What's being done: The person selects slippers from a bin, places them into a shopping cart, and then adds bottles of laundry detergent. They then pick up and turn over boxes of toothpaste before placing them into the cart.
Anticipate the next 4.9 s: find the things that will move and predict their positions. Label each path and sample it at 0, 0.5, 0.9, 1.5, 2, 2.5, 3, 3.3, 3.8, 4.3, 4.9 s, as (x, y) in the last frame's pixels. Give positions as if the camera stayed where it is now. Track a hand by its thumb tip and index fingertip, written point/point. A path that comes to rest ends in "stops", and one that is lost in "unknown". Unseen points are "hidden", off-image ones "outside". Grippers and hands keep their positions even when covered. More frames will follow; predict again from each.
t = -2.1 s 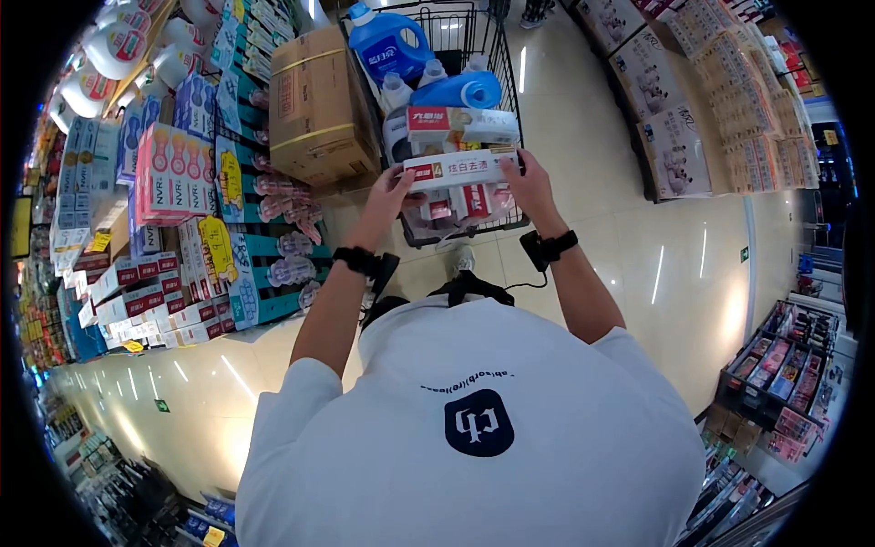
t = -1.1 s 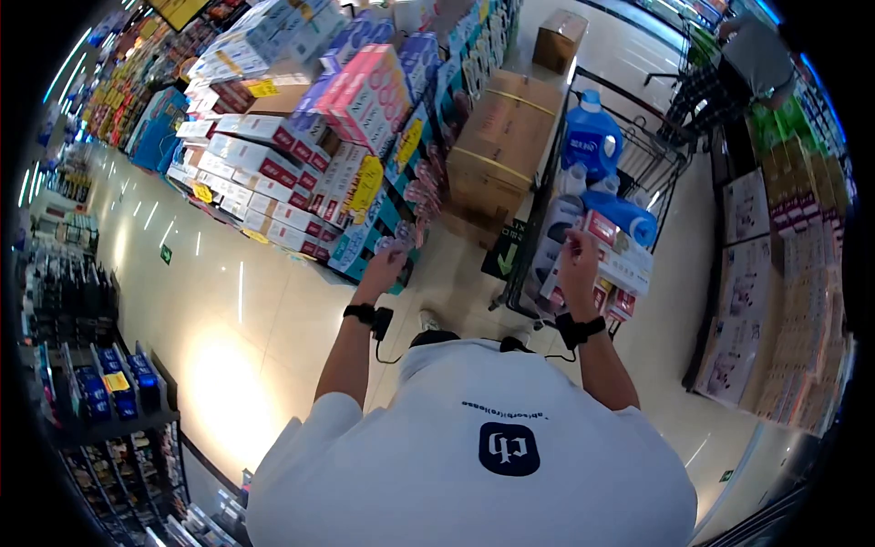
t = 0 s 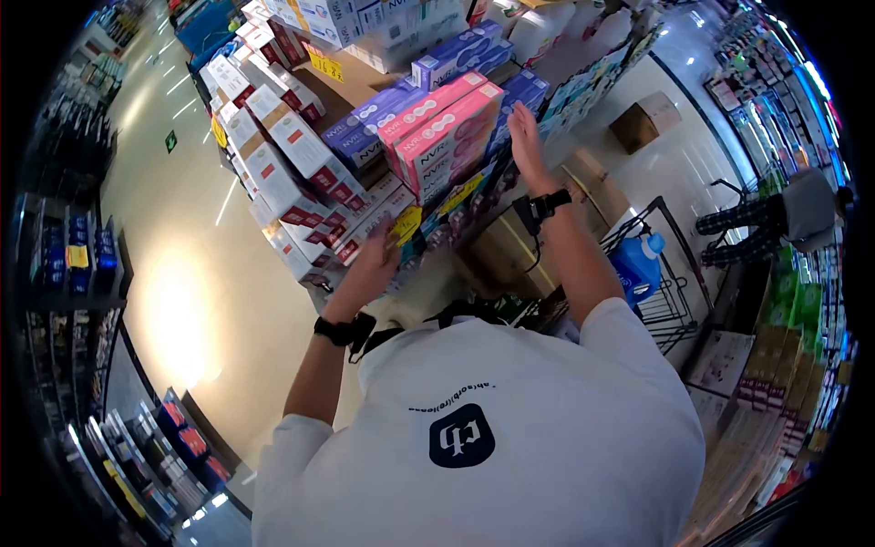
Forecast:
pair of pink NVR toothpaste boxes: (453, 135) (447, 143) (438, 151) (460, 131) (466, 153) (482, 308) (548, 413) (585, 407) (589, 400) (593, 407) (596, 410)
left hand: (400, 246)/(389, 213) (430, 174)/(401, 157) (403, 176)/(381, 168) (415, 151)/(394, 141) (386, 125)/(395, 134) (433, 255)/(443, 271) (550, 363)/(545, 368) (587, 365)/(574, 364) (596, 369)/(590, 355) (604, 385)/(606, 360) (590, 419)/(611, 399)
right hand: (512, 110)/(517, 100) (494, 109)/(496, 99) (490, 117)/(484, 109) (522, 100)/(519, 98) (551, 141)/(556, 118) (552, 345)/(575, 324) (586, 449)/(593, 437) (618, 432)/(616, 422) (617, 413)/(622, 409) (624, 417)/(626, 409) (618, 412)/(618, 404)

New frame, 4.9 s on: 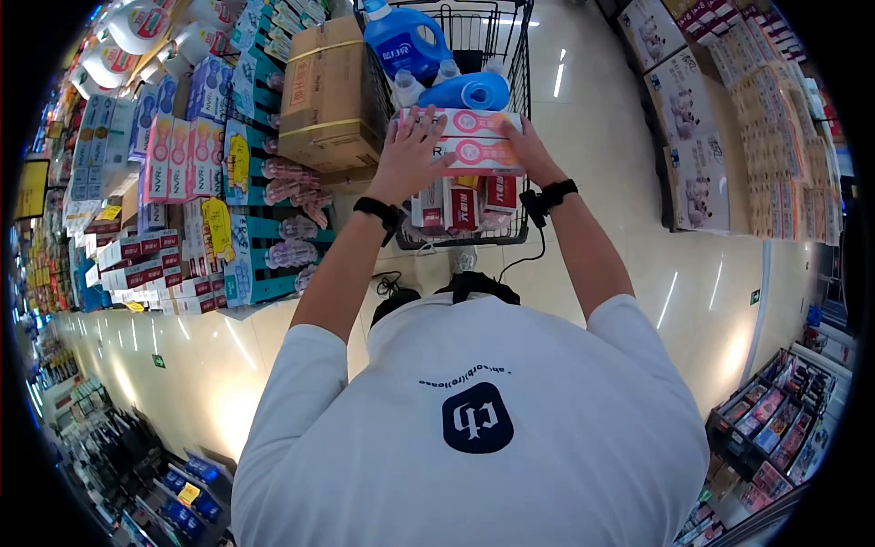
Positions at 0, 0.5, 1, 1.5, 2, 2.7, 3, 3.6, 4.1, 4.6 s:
purple and white NVR toothpaste box: (146, 118) (146, 118) (146, 118) (146, 118) (146, 118) (136, 124) (133, 127) (152, 128) (219, 163) (405, 151)
left hand: (450, 152)/(442, 115) (375, 195)/(364, 164) (279, 308)/(277, 305) (222, 296)/(223, 286) (154, 196)/(147, 189) (123, 155)/(123, 165) (104, 168)/(113, 163) (119, 170)/(123, 163) (166, 189)/(172, 172) (325, 159)/(329, 139)
right hand: (505, 120)/(509, 117) (524, 126)/(528, 118) (353, 154)/(350, 138) (219, 208)/(215, 198) (161, 129)/(159, 115) (142, 94)/(140, 83) (138, 83)/(143, 81) (163, 81)/(164, 83) (234, 148)/(255, 117) (454, 154)/(481, 128)

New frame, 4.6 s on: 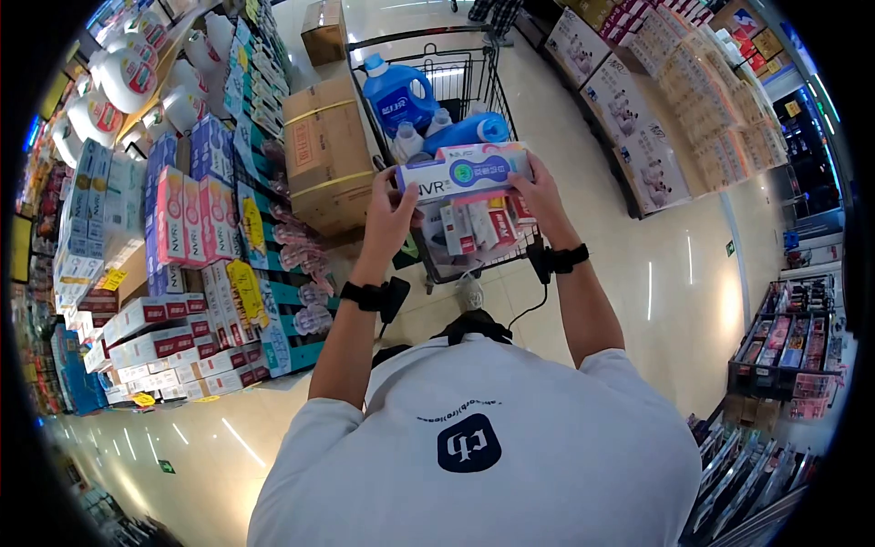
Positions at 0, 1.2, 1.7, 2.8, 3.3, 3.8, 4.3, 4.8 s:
purple and white NVR toothpaste box: (463, 175) (483, 156) stops
purple and white NVR toothpaste box: (213, 148) (213, 148) (213, 148) (213, 148) (213, 143) (217, 112) (256, 208) (440, 222)
left hand: (411, 181)/(401, 168) (350, 320)/(339, 319) (327, 405)/(322, 404) (210, 166)/(195, 160) (205, 168)/(195, 162) (201, 145)/(184, 144) (194, 242)/(212, 234) (381, 222)/(383, 214)
right hand: (508, 170)/(517, 149) (457, 159)/(453, 148) (291, 272)/(286, 267) (208, 133)/(215, 119) (205, 131)/(210, 115) (219, 70)/(225, 71) (271, 150)/(296, 163) (500, 207)/(496, 212)

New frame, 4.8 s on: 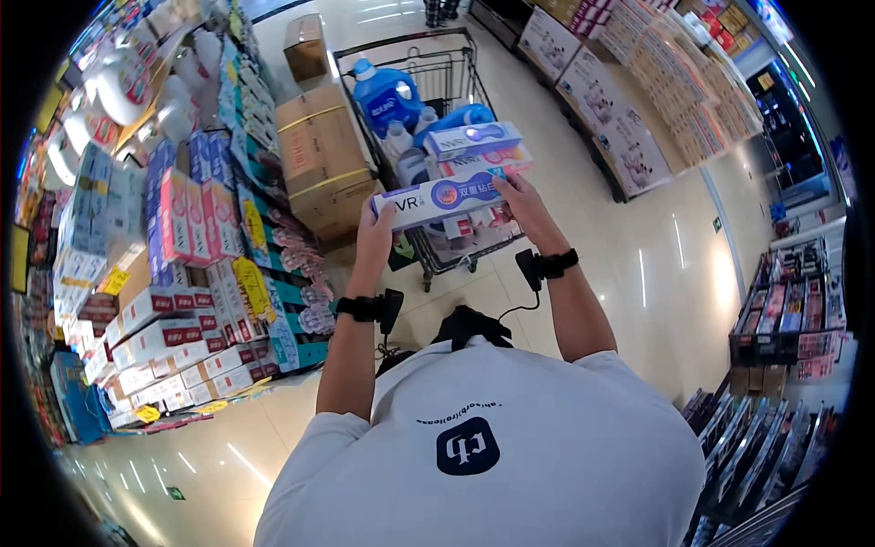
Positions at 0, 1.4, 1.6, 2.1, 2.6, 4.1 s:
purple and white NVR toothpaste box: (440, 197) (453, 215) (452, 210) (446, 199) (445, 215) (494, 185)
left hand: (387, 197)/(387, 192) (429, 185)/(422, 180) (431, 181)/(421, 171) (431, 178)/(417, 163) (432, 200)/(410, 187) (472, 164)/(439, 155)
right hand: (495, 175)/(491, 182) (480, 235)/(472, 241) (485, 230)/(477, 236) (482, 225)/(474, 227) (483, 235)/(479, 236) (517, 146)/(514, 136)

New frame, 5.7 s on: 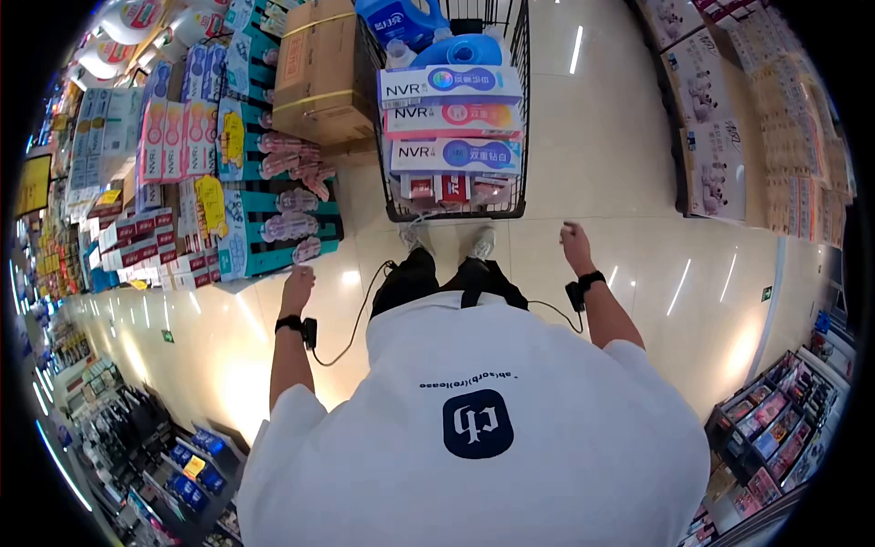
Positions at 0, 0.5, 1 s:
left hand: (311, 267)/(312, 267) (345, 342)/(342, 341) (368, 375)/(365, 375)
right hand: (560, 229)/(561, 224) (547, 286)/(548, 280) (524, 401)/(529, 405)

